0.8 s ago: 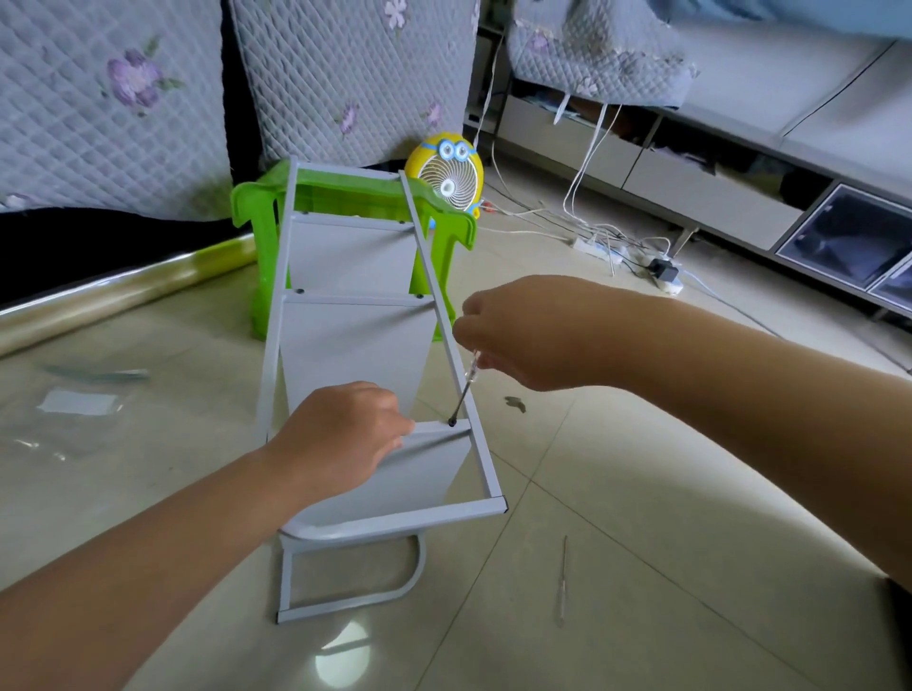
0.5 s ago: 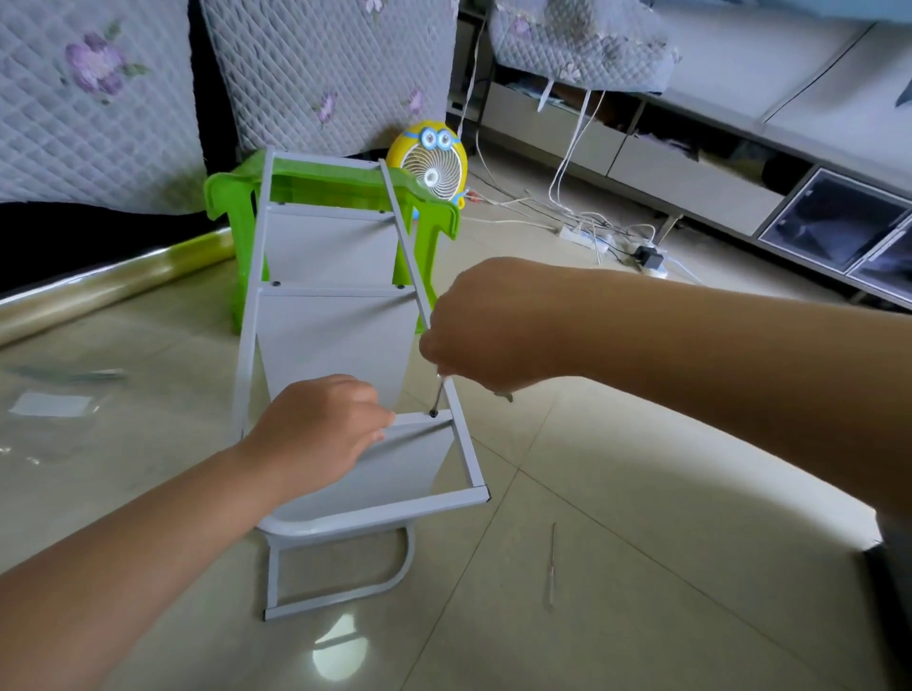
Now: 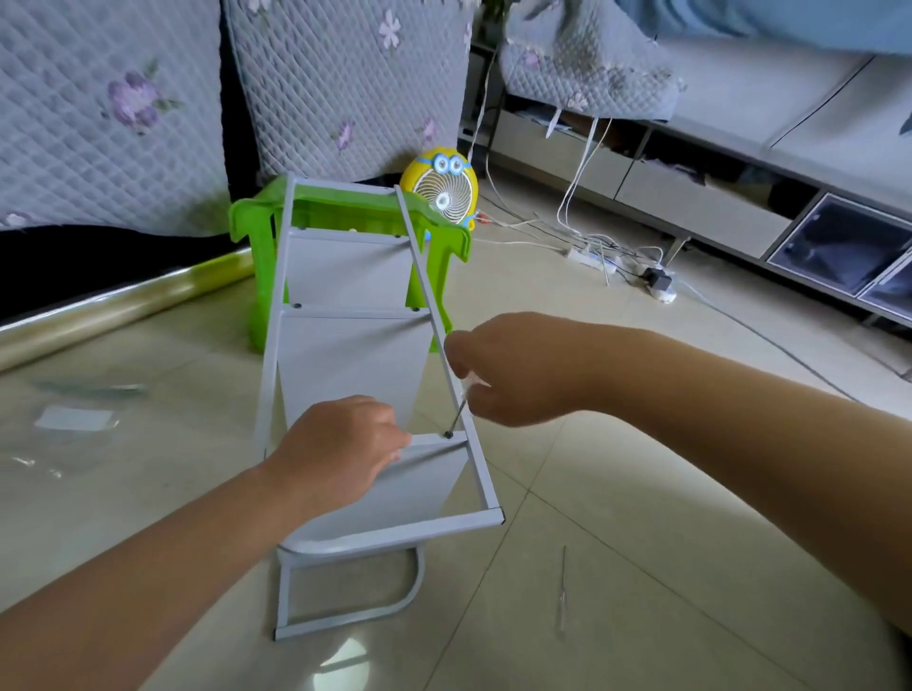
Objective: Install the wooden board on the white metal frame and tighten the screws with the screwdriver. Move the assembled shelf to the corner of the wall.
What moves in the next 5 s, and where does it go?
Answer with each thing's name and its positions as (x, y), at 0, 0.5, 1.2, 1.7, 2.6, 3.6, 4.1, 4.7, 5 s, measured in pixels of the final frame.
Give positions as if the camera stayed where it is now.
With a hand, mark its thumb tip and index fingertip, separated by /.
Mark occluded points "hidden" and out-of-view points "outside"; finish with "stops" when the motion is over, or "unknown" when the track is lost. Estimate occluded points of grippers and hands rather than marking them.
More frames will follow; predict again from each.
white metal shelf with boards: (359, 375) (354, 377) (353, 377) (356, 380) (355, 376) (369, 380) (397, 382) (374, 375) (357, 374)
clear-handled screwdriver: (463, 402) (462, 408) (460, 390) (458, 413) (456, 420) (605, 497) (580, 596) (576, 602) (574, 605)
left hand: (396, 455)/(391, 463) (392, 446)/(388, 459) (392, 446)/(383, 462) (395, 451)/(377, 472) (408, 429)/(412, 417) (487, 466)/(462, 457) (514, 454)/(484, 474) (430, 451)/(425, 441) (355, 566)/(319, 560)
right hand: (465, 375)/(470, 373) (465, 380)/(491, 379) (473, 350)/(461, 350) (465, 362)/(488, 380) (487, 362)/(497, 385) (631, 523)/(627, 515) (580, 611)/(592, 622) (497, 458)/(489, 452) (459, 436)/(449, 433)

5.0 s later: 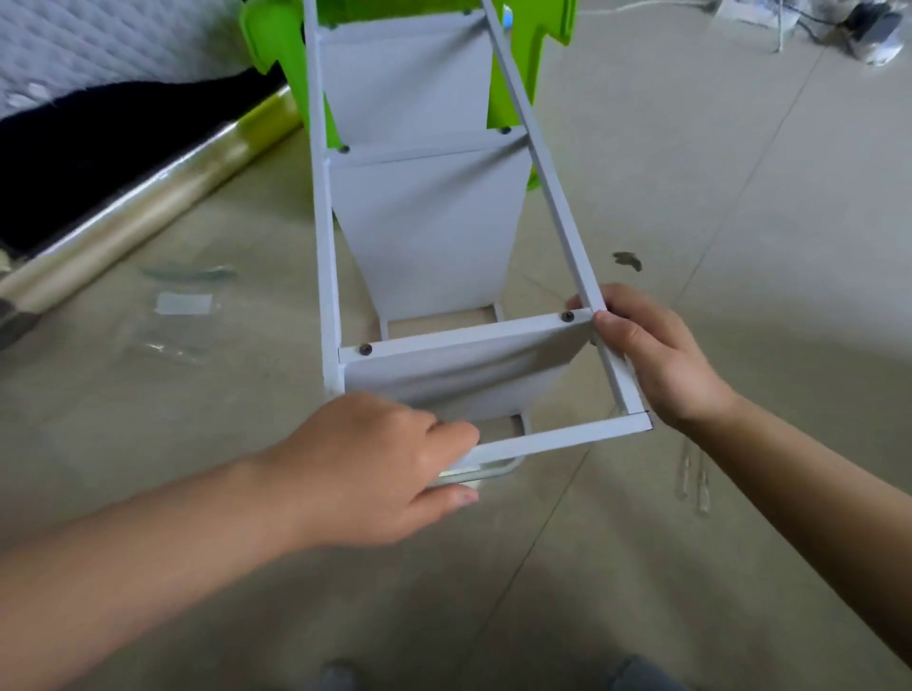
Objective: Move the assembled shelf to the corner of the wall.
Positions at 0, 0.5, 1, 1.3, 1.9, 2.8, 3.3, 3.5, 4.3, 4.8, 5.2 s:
white metal shelf with boards: (435, 242) (404, 146) hidden hidden hidden hidden hidden hidden hidden hidden hidden
left hand: (463, 479)/(423, 464) (444, 365)/(370, 385) unknown
right hand: (584, 316)/(567, 312) (572, 212)/(551, 231) outside unknown

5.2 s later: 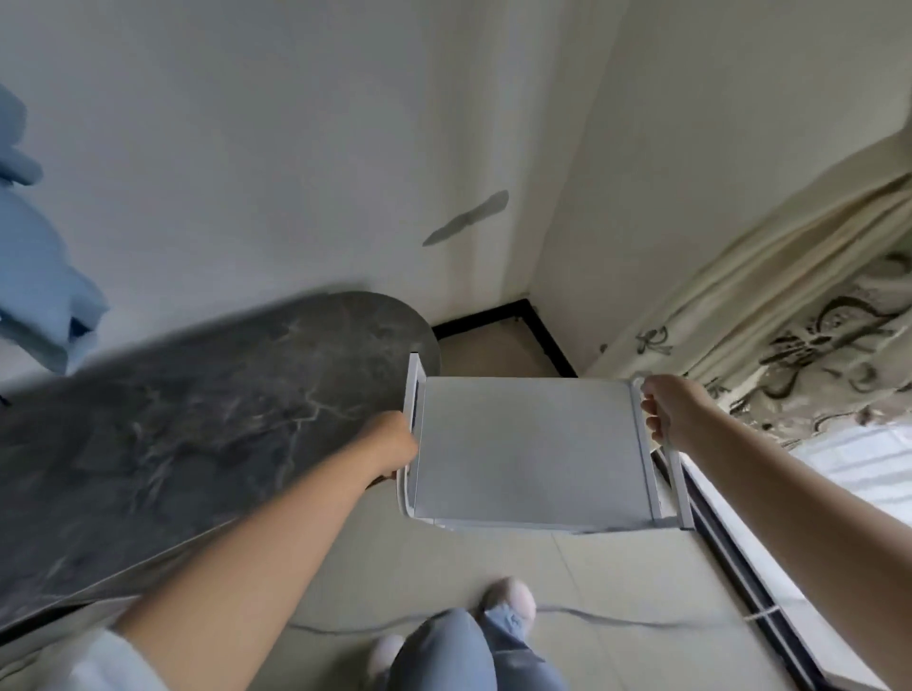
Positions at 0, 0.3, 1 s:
white metal shelf with boards: (534, 453) (553, 358) (514, 276)
left hand: (406, 443)/(411, 452) (441, 361)/(446, 361) (453, 304)/(453, 310)
right hand: (644, 397)/(649, 394) (637, 311)/(641, 305) (567, 242)/(568, 239)

